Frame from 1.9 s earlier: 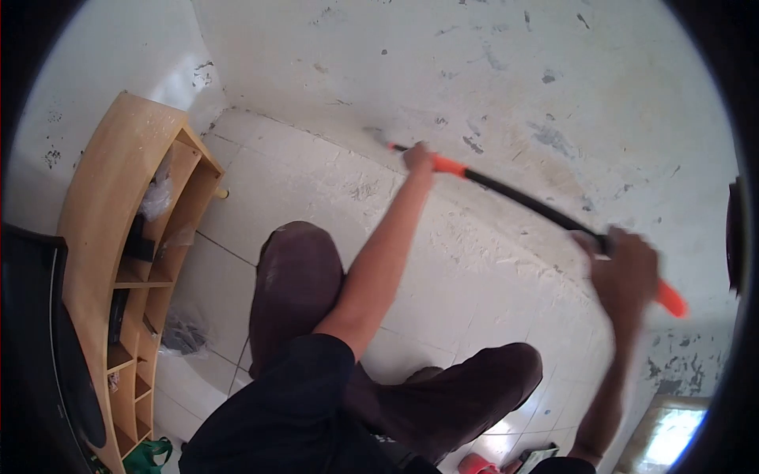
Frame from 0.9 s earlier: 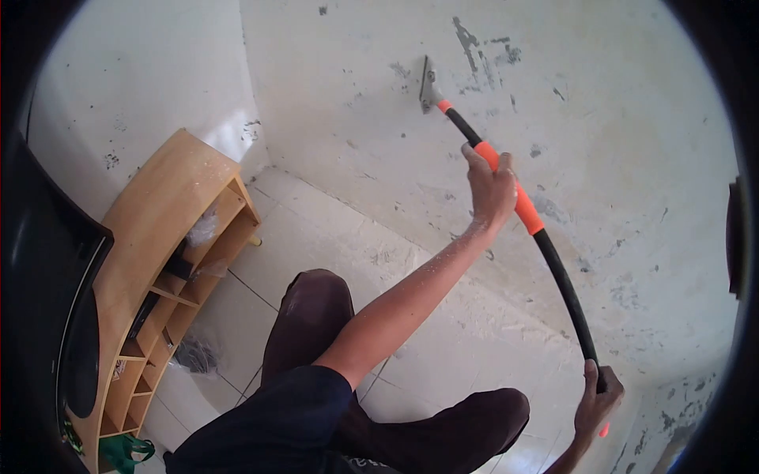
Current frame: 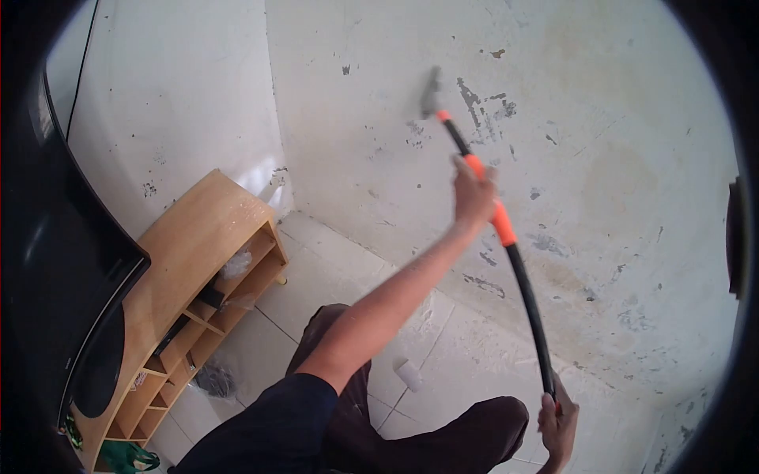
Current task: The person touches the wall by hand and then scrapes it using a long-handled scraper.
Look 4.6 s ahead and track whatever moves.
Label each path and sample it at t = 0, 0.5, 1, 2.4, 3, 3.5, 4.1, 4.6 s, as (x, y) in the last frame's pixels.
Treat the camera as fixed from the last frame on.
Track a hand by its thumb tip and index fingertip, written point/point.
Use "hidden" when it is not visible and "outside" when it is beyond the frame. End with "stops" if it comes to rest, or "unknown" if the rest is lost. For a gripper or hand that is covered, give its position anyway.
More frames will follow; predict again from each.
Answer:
orange and black long-handled scraper: (516, 258) (448, 191) (478, 225) (535, 281) (488, 190) (545, 266) (507, 204) (479, 182)
left hand: (483, 166)/(467, 163) (409, 105)/(397, 109) (435, 137)/(425, 137) (524, 182)/(502, 174) (453, 101)/(446, 105) (520, 155)/(508, 157) (473, 98)/(453, 92) (453, 92)/(434, 87)
right hand: (546, 395)/(554, 373) (511, 335)/(521, 307) (535, 364)/(542, 344) (541, 413)/(543, 398) (542, 347)/(547, 325) (562, 400)/(567, 384) (542, 358)/(550, 339) (524, 358)/(528, 338)

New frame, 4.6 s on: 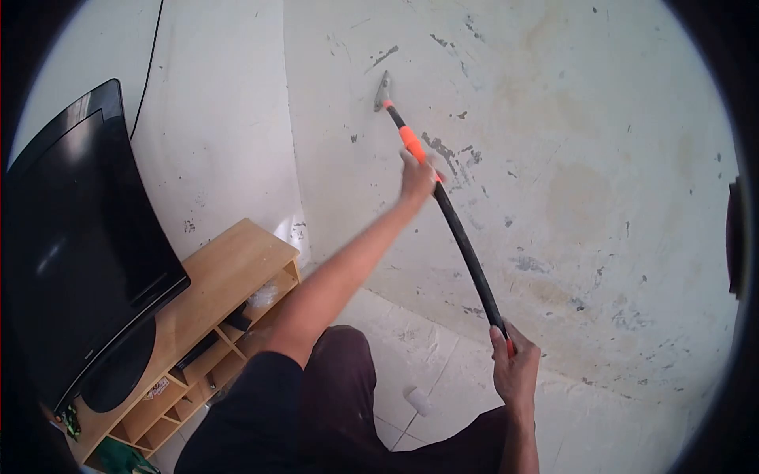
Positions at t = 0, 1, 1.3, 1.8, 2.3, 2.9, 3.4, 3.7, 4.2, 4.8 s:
orange and black long-handled scraper: (447, 209) (414, 169) (418, 139) (472, 172) (412, 93) (525, 130) (437, 112) (481, 192) (490, 175) (433, 169)
left hand: (428, 150)/(416, 148) (412, 120)/(400, 111) (410, 90)/(399, 89) (470, 122)/(451, 112) (402, 50)/(400, 50) (504, 88)/(483, 83) (420, 64)/(415, 66) (468, 128)/(440, 115) (467, 112)/(448, 108) (417, 107)/(400, 99)
right hand: (498, 331)/(502, 319) (451, 302)/(455, 275) (469, 268)/(471, 239) (518, 334)/(515, 304) (466, 205)/(464, 183) (616, 286)/(609, 264) (511, 229)/(505, 208) (540, 350)/(537, 326) (564, 337)/(566, 316) (488, 309)/(487, 284)

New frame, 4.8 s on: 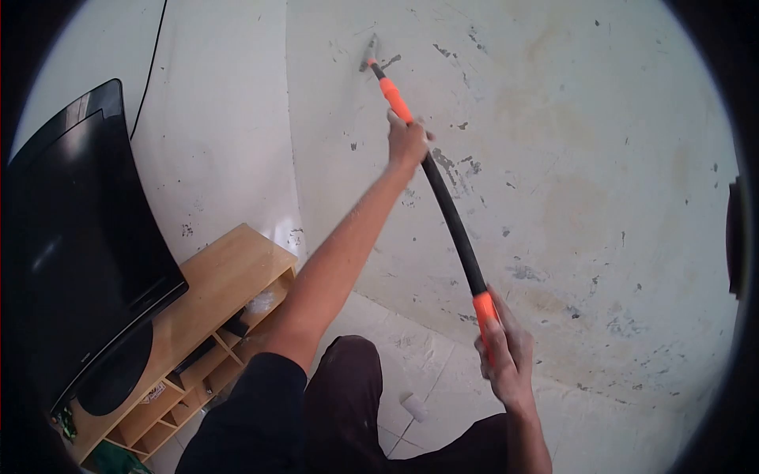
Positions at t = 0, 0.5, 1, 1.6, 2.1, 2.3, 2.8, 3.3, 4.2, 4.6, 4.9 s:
orange and black long-handled scraper: (435, 181) (407, 195) (424, 190) (469, 248) (409, 195) (426, 208) (398, 181) (452, 251) (405, 236) (413, 255) (389, 235)
left hand: (420, 118)/(403, 109) (406, 142)/(375, 122) (413, 133)/(388, 119) (459, 204)/(430, 183) (392, 150)/(380, 141) (407, 161)/(393, 152) (377, 137)/(374, 135) (433, 208)/(410, 189) (390, 197)/(384, 196) (404, 220)/(391, 214) (372, 201)/(372, 203)
right hand: (489, 319)/(487, 294) (439, 330)/(446, 303) (479, 318)/(479, 291) (524, 362)/(526, 344) (472, 297)/(471, 273) (491, 319)/(488, 297) (459, 278)/(459, 254) (517, 355)/(517, 338) (472, 334)/(472, 311) (475, 355)/(479, 338) (448, 319)/(448, 294)

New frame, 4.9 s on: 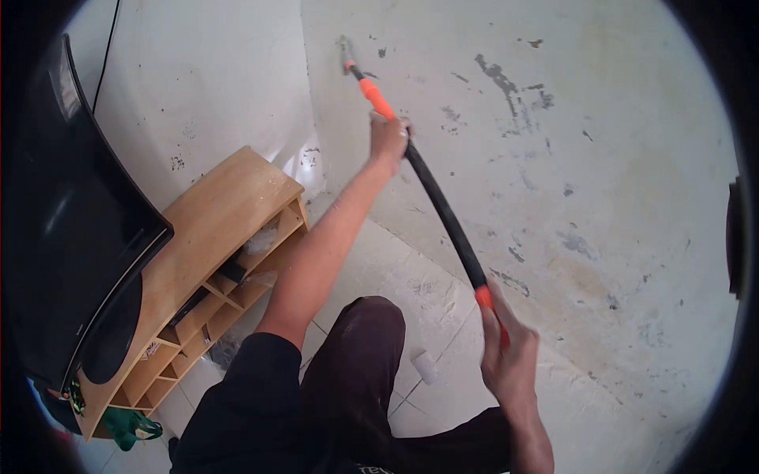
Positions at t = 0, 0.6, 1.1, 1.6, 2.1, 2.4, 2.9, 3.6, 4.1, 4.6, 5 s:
orange and black long-handled scraper: (423, 173) (483, 235) (411, 179) (439, 200) (452, 236) (418, 208) (446, 214) (428, 228) (420, 208) (488, 280) (421, 224)
left hand: (402, 122)/(402, 124) (471, 173)/(455, 168) (396, 137)/(386, 131) (418, 150)/(407, 150) (445, 196)/(428, 185) (403, 163)/(399, 164) (426, 168)/(411, 166) (416, 189)/(406, 185) (399, 168)/(393, 168) (480, 241)/(463, 233) (408, 190)/(392, 186)
right hand: (490, 312)/(496, 277) (540, 389)/(546, 363) (477, 310)/(481, 277) (511, 320)/(513, 293) (506, 376)/(516, 348) (474, 333)/(480, 302) (518, 335)/(521, 308) (485, 349)/(490, 320) (486, 308)/(489, 280) (532, 387)/(540, 374) (476, 321)/(485, 303)

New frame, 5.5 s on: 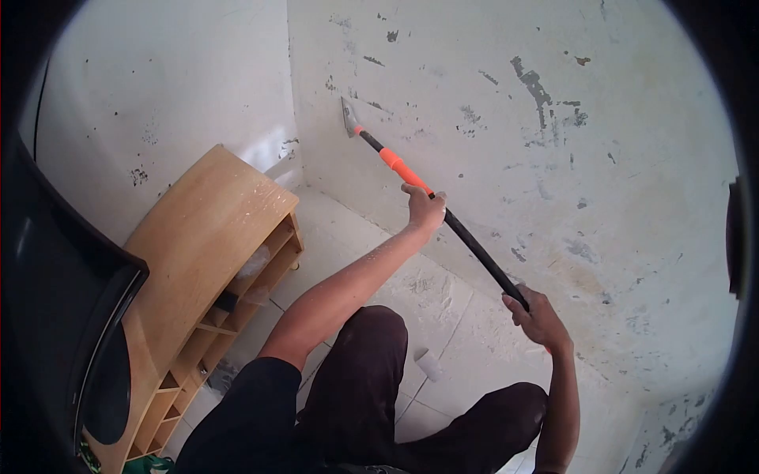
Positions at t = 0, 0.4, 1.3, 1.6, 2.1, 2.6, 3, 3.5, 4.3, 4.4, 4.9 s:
orange and black long-handled scraper: (460, 231) (459, 243) (440, 280) (394, 241) (450, 294) (389, 232) (464, 285) (419, 229) (456, 228) (432, 212) (383, 199)
left hand: (440, 194)/(411, 186) (420, 183)/(420, 190) (425, 233)/(414, 224) (374, 193)/(358, 187) (431, 243)/(413, 234) (367, 185)/(344, 179) (452, 246)/(428, 233) (398, 180)/(374, 173) (425, 167)/(403, 158) (398, 150)/(384, 141) (349, 137)/(345, 127)
right hand: (508, 297)/(517, 308) (502, 307)/(499, 308) (469, 345)/(468, 331) (430, 308)/(427, 293) (473, 363)/(470, 380) (436, 296)/(433, 310) (483, 343)/(484, 342) (453, 293)/(450, 291) (505, 340)/(507, 304) (486, 322)/(487, 287) (427, 294)/(429, 261)

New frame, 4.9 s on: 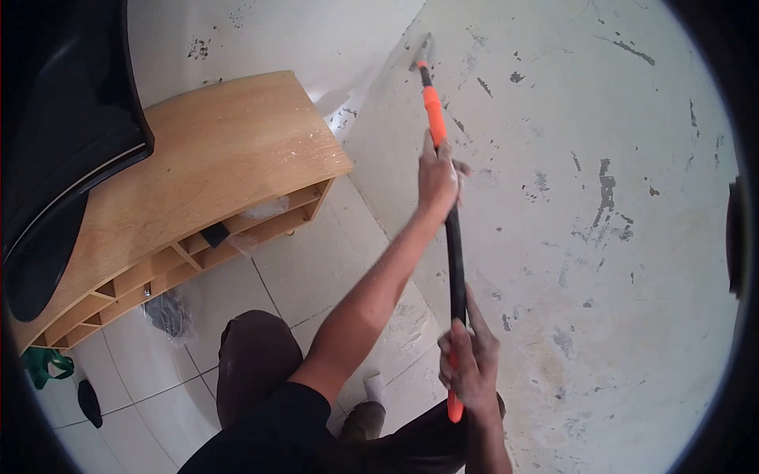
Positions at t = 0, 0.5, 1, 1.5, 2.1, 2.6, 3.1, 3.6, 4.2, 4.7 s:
orange and black long-handled scraper: (451, 216) (475, 276) (420, 215) (467, 288) (429, 235) (466, 295) (428, 235) (452, 238) (487, 309) (424, 239)
left hand: (443, 140)/(438, 129) (474, 213)/(458, 198) (414, 152)/(407, 141) (463, 230)/(448, 216) (421, 179)/(413, 167) (459, 238)/(442, 221) (419, 182)/(405, 169) (441, 186)/(414, 176) (481, 254)/(461, 240) (414, 188)/(405, 179)
right hand: (458, 327)/(465, 295) (474, 395)/(478, 372) (429, 308)/(440, 279) (473, 394)/(480, 367) (445, 327)/(452, 300) (476, 389)/(484, 366) (445, 313)/(452, 288) (480, 308)/(477, 286) (500, 403)/(508, 376) (448, 321)/(454, 290)

